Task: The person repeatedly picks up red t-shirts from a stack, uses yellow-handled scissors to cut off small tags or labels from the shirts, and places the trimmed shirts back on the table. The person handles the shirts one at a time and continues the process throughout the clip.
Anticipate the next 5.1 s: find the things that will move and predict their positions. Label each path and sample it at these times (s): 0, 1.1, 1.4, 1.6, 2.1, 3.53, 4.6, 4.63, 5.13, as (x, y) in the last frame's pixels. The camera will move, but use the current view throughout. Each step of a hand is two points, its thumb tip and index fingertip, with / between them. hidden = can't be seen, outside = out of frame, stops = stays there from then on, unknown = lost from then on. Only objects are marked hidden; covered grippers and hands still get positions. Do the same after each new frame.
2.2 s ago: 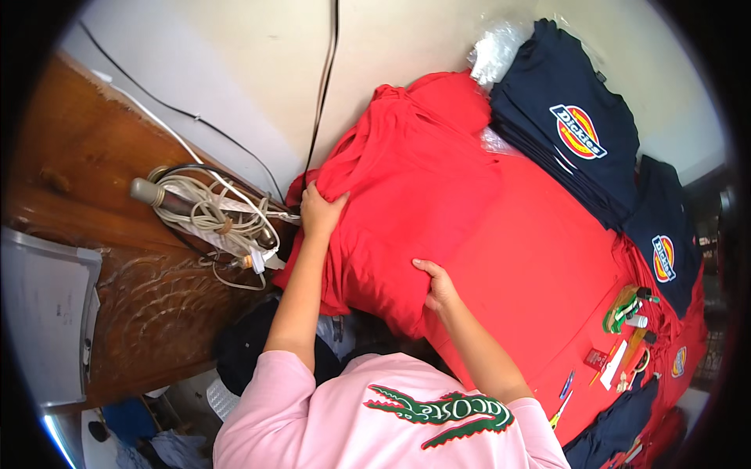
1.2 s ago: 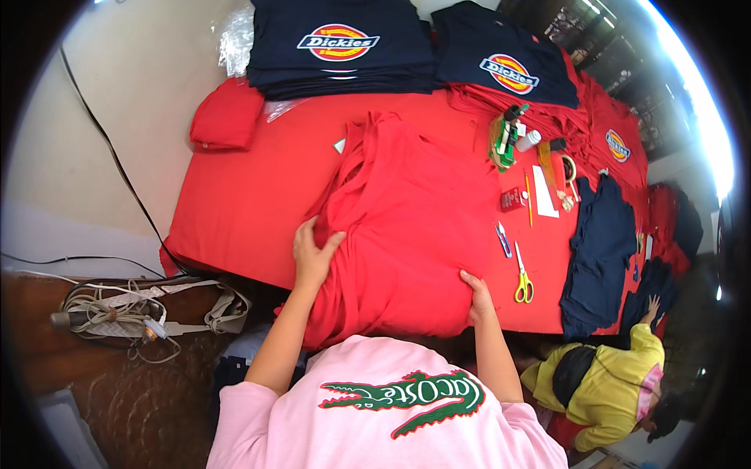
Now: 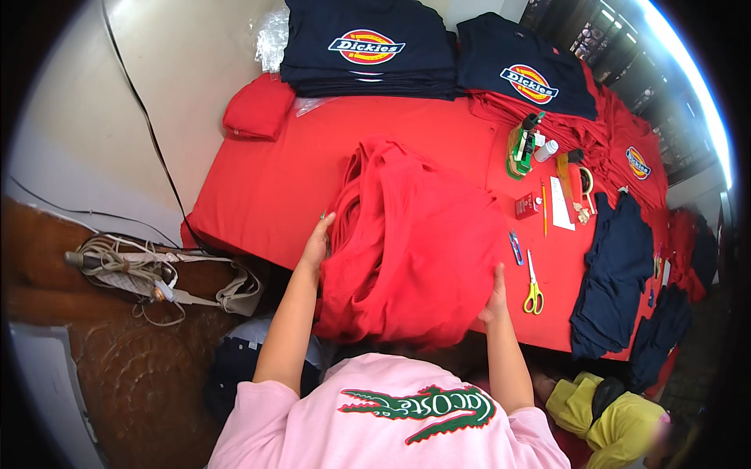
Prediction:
stack of red t-shirts: (406, 246) (393, 236) (399, 227) (393, 231) (401, 230) (392, 245) (391, 247) (392, 245) (400, 170)
left hand: (332, 218)/(347, 214) (339, 208)/(333, 198) (397, 259)/(414, 248) (388, 237)/(401, 219) (390, 280)/(408, 271) (299, 269)/(293, 272) (340, 248)/(342, 226) (339, 250)/(344, 227) (352, 91)/(359, 88)
right hand: (499, 263)/(467, 258) (446, 252)/(476, 226) (408, 283)/(412, 273) (431, 221)/(430, 214) (443, 242)/(460, 227) (452, 251)/(480, 246) (434, 244)/(432, 239) (436, 243)/(435, 237) (485, 104)/(494, 108)

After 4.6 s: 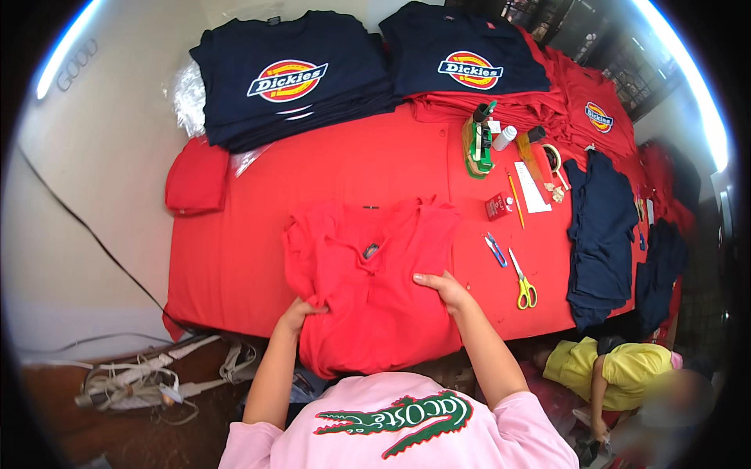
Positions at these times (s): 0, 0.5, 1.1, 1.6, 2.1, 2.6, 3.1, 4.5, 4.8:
stack of red t-shirts: (373, 285) (359, 215) (372, 230) (370, 245) (368, 249) (369, 266) (356, 251) (361, 251) (345, 254)
left hand: (322, 305)/(320, 276) (284, 141)/(292, 132) (334, 317)/(320, 283) (379, 360)/(381, 340) (335, 379)/(326, 373) (297, 318)/(303, 298) (247, 301)/(254, 279) (285, 286)/(294, 265) (239, 261)/(256, 246)
right hand: (416, 275)/(414, 263) (434, 117)/(445, 113) (435, 322)/(444, 298) (460, 341)/(463, 345) (471, 335)/(478, 328) (489, 285)/(487, 258) (430, 337)/(442, 318) (450, 294)/(462, 270) (457, 309)/(452, 290)

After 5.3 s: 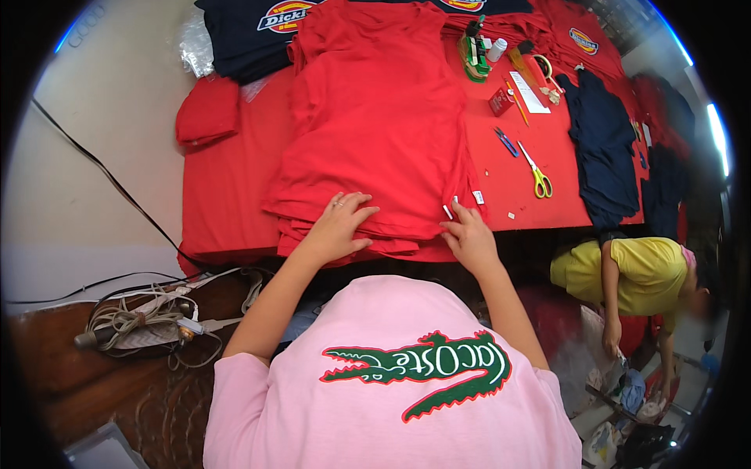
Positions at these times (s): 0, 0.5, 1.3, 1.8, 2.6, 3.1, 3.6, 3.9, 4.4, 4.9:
stack of red t-shirts: (375, 135) (376, 123) (376, 135) (369, 127) (358, 126) (372, 133) (373, 133) (372, 133) (373, 127) (371, 110)
left hand: (365, 238)/(374, 207) (304, 183)/(299, 182) (325, 212)/(324, 205) (252, 151)/(256, 142) (215, 142)/(221, 139) (347, 213)/(357, 194) (308, 198)/(307, 180) (334, 207)/(339, 204) (294, 174)/(300, 157) (215, 97)/(224, 77)
right hand: (448, 236)/(447, 222) (498, 192)/(484, 179) (450, 232)/(452, 220) (493, 158)/(492, 156) (504, 184)/(497, 175) (459, 213)/(458, 209) (466, 228)/(467, 222) (444, 232)/(448, 220) (459, 196)/(450, 185) (507, 73)/(488, 58)

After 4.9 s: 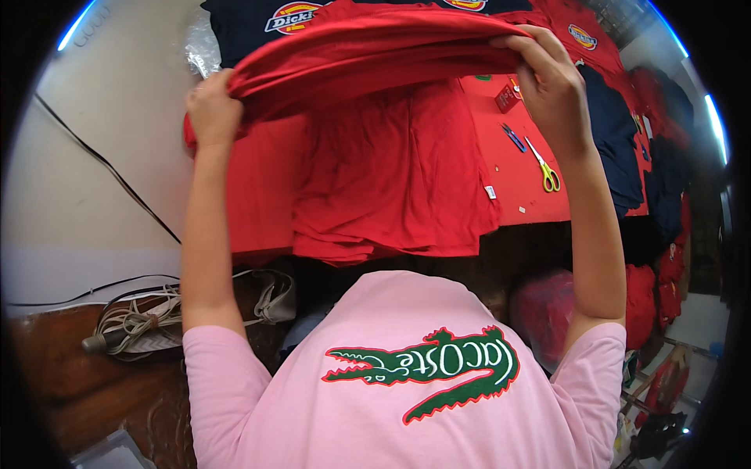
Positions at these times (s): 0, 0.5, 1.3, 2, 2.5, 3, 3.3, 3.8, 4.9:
stack of red t-shirts: (387, 106) (381, 138) (378, 127) (409, 24) (440, 44) (438, 32) (400, 126) (393, 140) (395, 128)
left hand: (224, 97)/(233, 77) (287, 200)/(281, 178) (337, 213)/(330, 182) (210, 46)/(209, 16) unknown
right hand: (519, 67)/(501, 52) (436, 245)/(437, 230) (431, 223)/(454, 202) (602, 6)/outside (617, 30)/(601, 10) unknown

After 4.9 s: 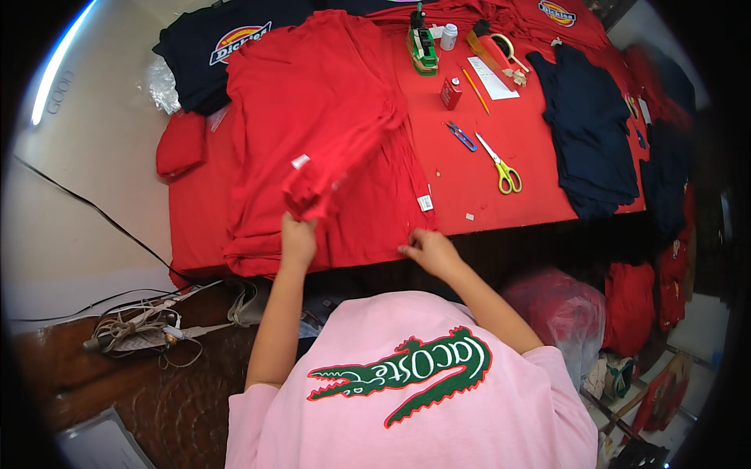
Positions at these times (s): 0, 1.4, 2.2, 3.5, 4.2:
stack of red t-shirts: (319, 147) (313, 167) (303, 149) (269, 165) (302, 149)
left hand: (319, 211)/(323, 199) (265, 293)/(260, 298) (270, 233)/(263, 234) (291, 259)/(285, 256) (327, 230)/(326, 220)
right hand: (404, 246)/(415, 248) (425, 222)/(420, 207) (302, 150)/(301, 130) (268, 125)/(259, 133) (281, 148)/(265, 147)

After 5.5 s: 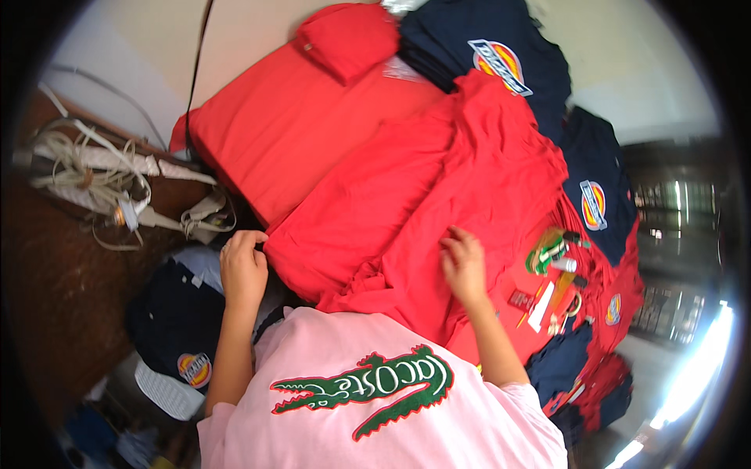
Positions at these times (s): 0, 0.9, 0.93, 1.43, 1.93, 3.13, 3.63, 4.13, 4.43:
stack of red t-shirts: (428, 211) (446, 224) (443, 222) (436, 221) (444, 211) (547, 203) (543, 215) (458, 211) (469, 209)
left hand: (265, 250)/(269, 238) (351, 193)/(347, 171) (372, 190)/(365, 164) (370, 134)/(367, 126) (454, 159)/(485, 131) (485, 259)/(530, 261) (483, 200)/(497, 199) (500, 151)/(535, 142) (505, 159)/(549, 158)
right hand: (446, 252)/(448, 238) (460, 322)/(459, 324) (460, 315)/(460, 319) (458, 315)/(476, 315) (525, 178)/(545, 191) (587, 294)/(585, 254) (609, 301)/(615, 285) (534, 203)/(551, 193) (544, 208)/(553, 197)

